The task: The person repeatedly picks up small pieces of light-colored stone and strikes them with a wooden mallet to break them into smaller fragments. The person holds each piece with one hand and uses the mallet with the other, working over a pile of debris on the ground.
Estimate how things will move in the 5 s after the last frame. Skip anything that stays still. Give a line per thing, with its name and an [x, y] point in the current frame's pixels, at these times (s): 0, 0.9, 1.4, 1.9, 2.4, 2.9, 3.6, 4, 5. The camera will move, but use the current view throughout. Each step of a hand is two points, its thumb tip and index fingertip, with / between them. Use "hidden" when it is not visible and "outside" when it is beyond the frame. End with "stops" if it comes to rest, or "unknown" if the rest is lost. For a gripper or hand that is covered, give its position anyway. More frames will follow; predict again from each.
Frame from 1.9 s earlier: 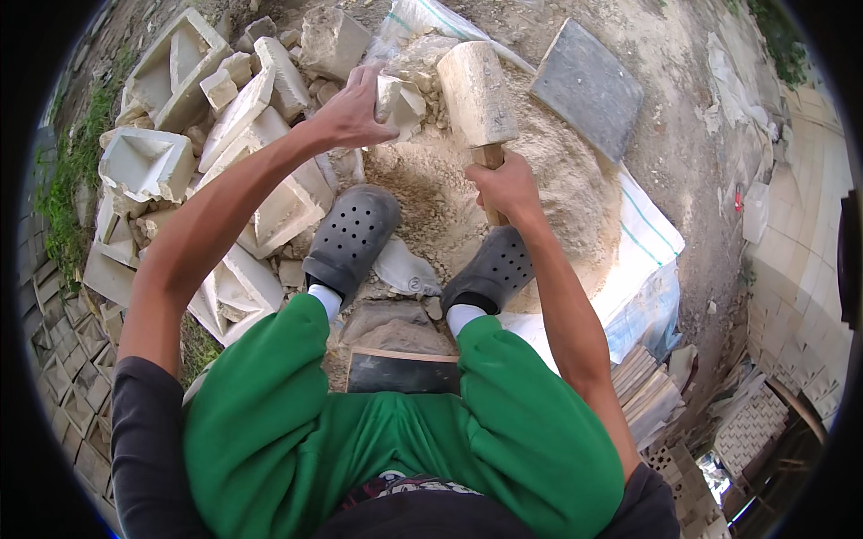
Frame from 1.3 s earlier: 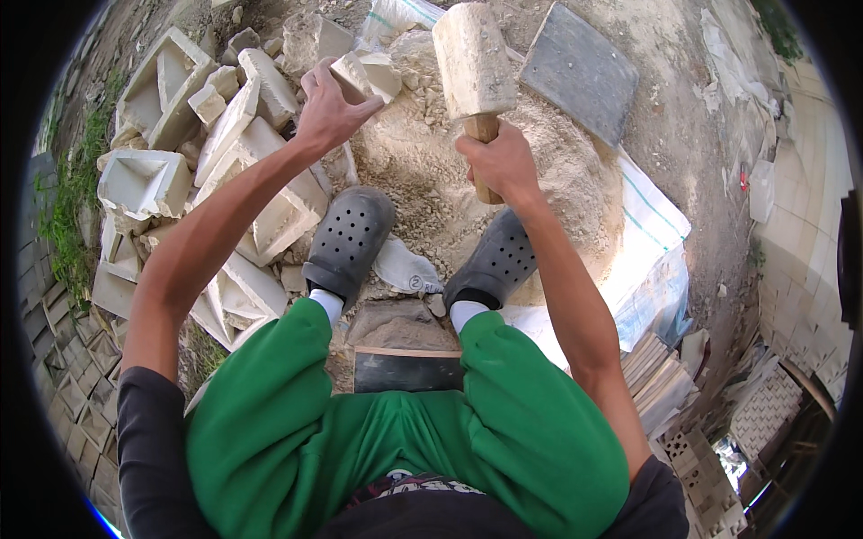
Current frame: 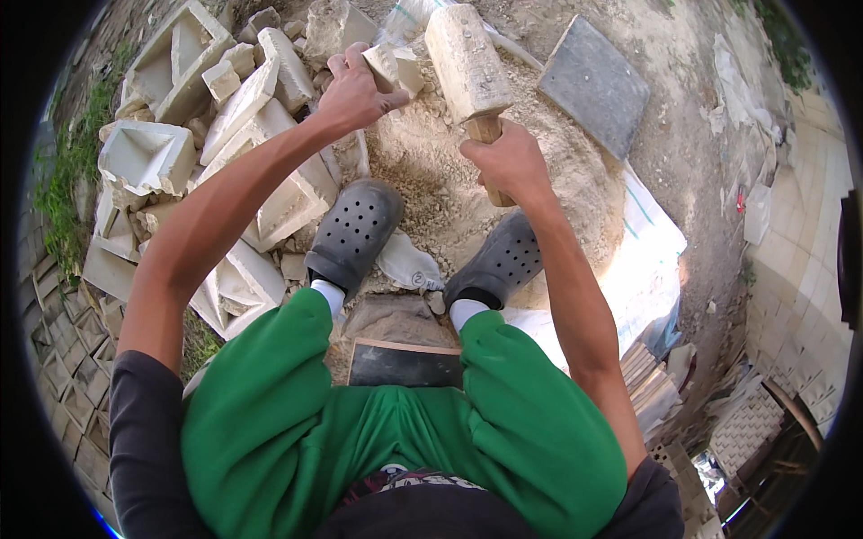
wooden mallet: [469, 70] [458, 101] [479, 96] [505, 73] [526, 43] [519, 46] [461, 97] [501, 89] [516, 83]
angular white stone piece: [392, 71] [395, 71] [397, 71] [398, 70] [395, 69] [396, 70] [398, 70] [381, 78] [419, 104]
left hand: [406, 99]/[360, 49] [406, 97]/[362, 45] [406, 98]/[363, 47] [405, 97]/[365, 46] [405, 97]/[361, 45] [404, 98]/[362, 45] [405, 98]/[364, 47] [387, 102]/[348, 52] [429, 130]/[394, 75]
right hand: [465, 148]/[480, 149] [457, 164]/[469, 164] [465, 155]/[477, 152] [471, 134]/[479, 123] [487, 102]/[498, 103] [480, 117]/[493, 115] [460, 158]/[472, 149] [484, 161]/[495, 161] [497, 159]/[511, 158]

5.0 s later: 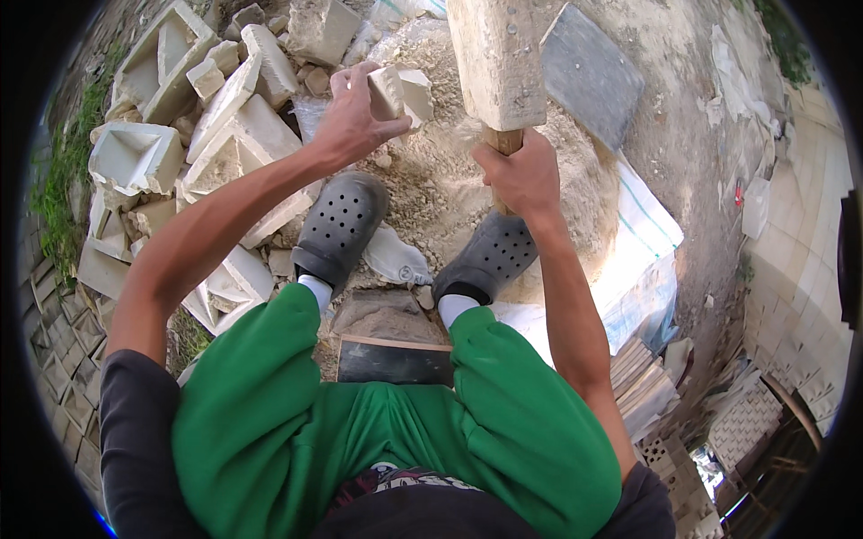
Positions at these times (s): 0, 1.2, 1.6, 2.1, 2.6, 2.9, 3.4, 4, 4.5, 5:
wooden mallet: [498, 70] [475, 103] [457, 127] [491, 43] [475, 69] [486, 39] [474, 46] [513, 28] [502, 36] [488, 42]
angular white stone piece: [399, 96] [384, 98] [389, 98] [354, 53] [378, 57] [386, 65] [387, 69] stops
left hand: [410, 122]/[373, 67] [392, 134]/[363, 73] [394, 132]/[365, 70] [352, 76]/[335, 22] [370, 83]/[369, 23] [382, 94]/[372, 31] [386, 99]/[368, 39] [382, 99]/[363, 40] stops
right hand: [479, 149]/[495, 147] [468, 174]/[481, 169] [450, 192]/[460, 186] [483, 122]/[497, 122] [472, 144]/[484, 143] [472, 119]/[482, 115] [461, 122]/[470, 122] [478, 96]/[486, 97] [471, 99]/[482, 101] [463, 115]/[477, 112]

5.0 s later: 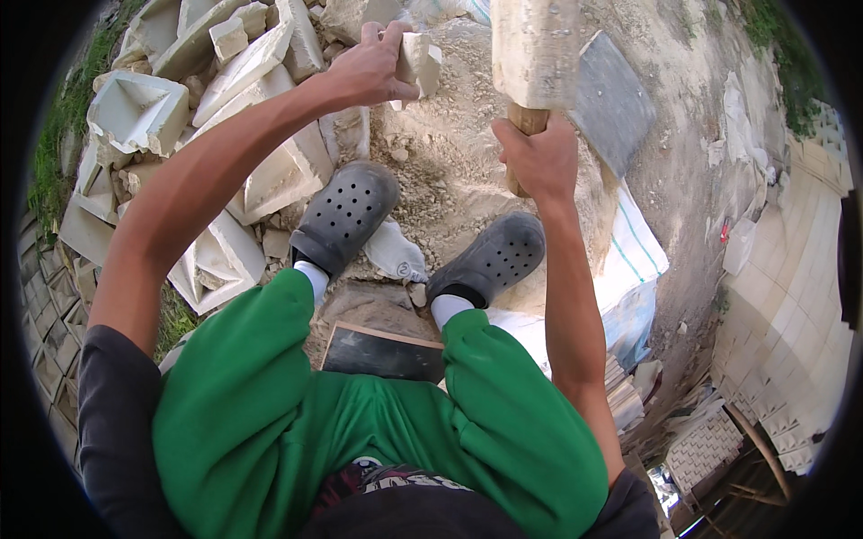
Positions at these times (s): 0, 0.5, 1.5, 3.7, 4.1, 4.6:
wooden mallet: [534, 59] [514, 67] [468, 104] [565, 106] [532, 88] [516, 62]
angular white stone piece: [419, 65] [413, 71] [401, 87] [408, 58] [403, 53] [374, 71]
left hand: [408, 94]/[404, 30] [408, 96]/[405, 32] [394, 110]/[385, 46] [398, 73]/[383, 24] [392, 72]/[372, 16] [367, 83]/[342, 38]
right hand: [497, 125]/[508, 124] [494, 142]/[505, 141] [454, 174]/[465, 171] [515, 147]/[521, 146] [501, 150]/[512, 148] [491, 122]/[508, 120]

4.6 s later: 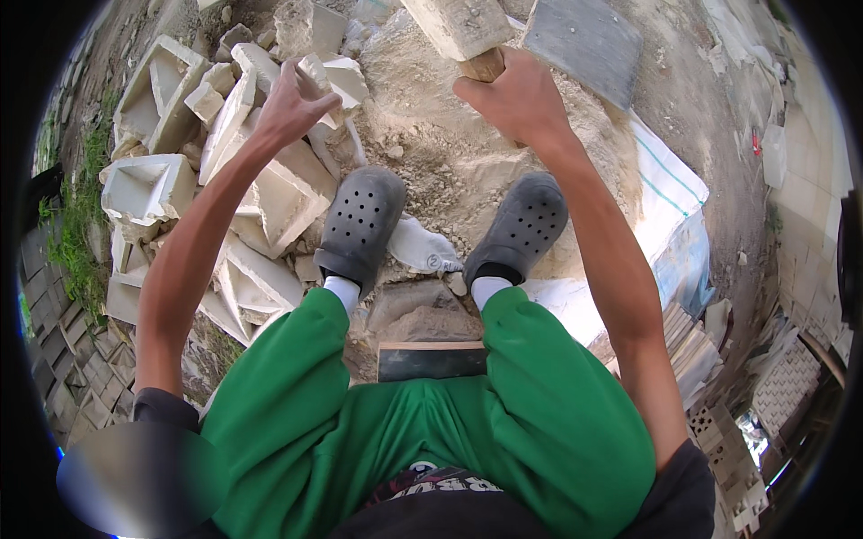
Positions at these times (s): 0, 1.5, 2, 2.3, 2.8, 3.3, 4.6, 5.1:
wooden mallet: [462, 27] [465, 78] [506, 85] [499, 82] [493, 44] [483, 42] [519, 57] [448, 77]
angular white stone piece: [336, 85] hidden [315, 127] stops
left hand: [341, 98]/[306, 67] [370, 129]/[359, 105] [408, 151]/[396, 144] [405, 94]/[398, 79] [387, 132]/[387, 115] [413, 148]/[406, 136] [386, 83]/[384, 62] [361, 89]/[361, 77]
right hand: [460, 92]/[482, 86] [471, 147]/[485, 139] [498, 151]/[503, 157] [495, 149]/[504, 152] [471, 105]/[486, 109] [464, 110]/[479, 107] [509, 133]/[521, 134] [455, 147]/[469, 140]

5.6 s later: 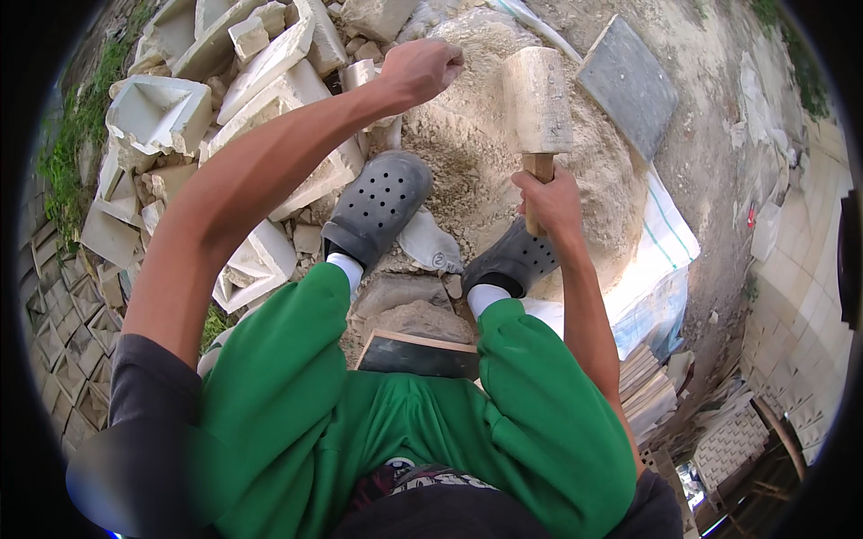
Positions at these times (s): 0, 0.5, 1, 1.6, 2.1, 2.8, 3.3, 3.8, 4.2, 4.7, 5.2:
wooden mallet: [538, 108] [559, 83] [516, 141] [515, 138] [535, 122] [527, 70] [496, 77] [468, 93] [579, 144] [588, 148] [585, 151]
left hand: [460, 70]/[454, 64] [412, 114]/[403, 114] [408, 133]/[408, 132] [402, 133]/[415, 132] [444, 68]/[449, 50] [415, 80]/[424, 62] [396, 69]/[395, 61] [394, 68]/[394, 60] [464, 70]/[445, 20] [531, 133]/[540, 85] [537, 147]/[548, 105]
right hand: [519, 175]/[523, 178] [510, 145]/[521, 142] [499, 202]/[508, 201] [496, 200]/[504, 200] [515, 189]/[522, 189] [513, 146]/[527, 143] [490, 151]/[506, 147] [474, 158]/[491, 149] [536, 191]/[538, 199] [544, 190]/[540, 200] [544, 195]/[539, 201]

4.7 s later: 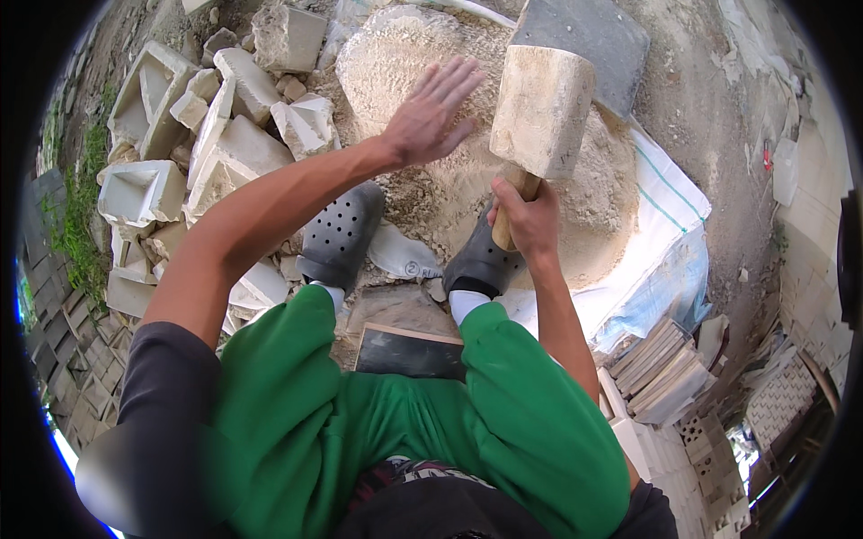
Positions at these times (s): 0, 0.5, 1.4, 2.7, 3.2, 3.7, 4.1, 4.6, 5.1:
wooden mallet: [539, 121] [537, 125] [542, 125] [543, 123] [542, 121] [543, 122] [532, 120] [525, 119] [507, 110]
angular white stone piece: [306, 127] [306, 127] [306, 127] [306, 127] [306, 127] [306, 127] [306, 127] [307, 130] [382, 74]
left hand: [474, 120]/[471, 66] [488, 132]/[490, 84] [427, 78]/[383, 41] [495, 141]/[489, 90] [475, 112]/[464, 66] [480, 123]/[490, 85] [304, 106]/[289, 88] [301, 122]/[292, 98] [388, 81]/[376, 26]

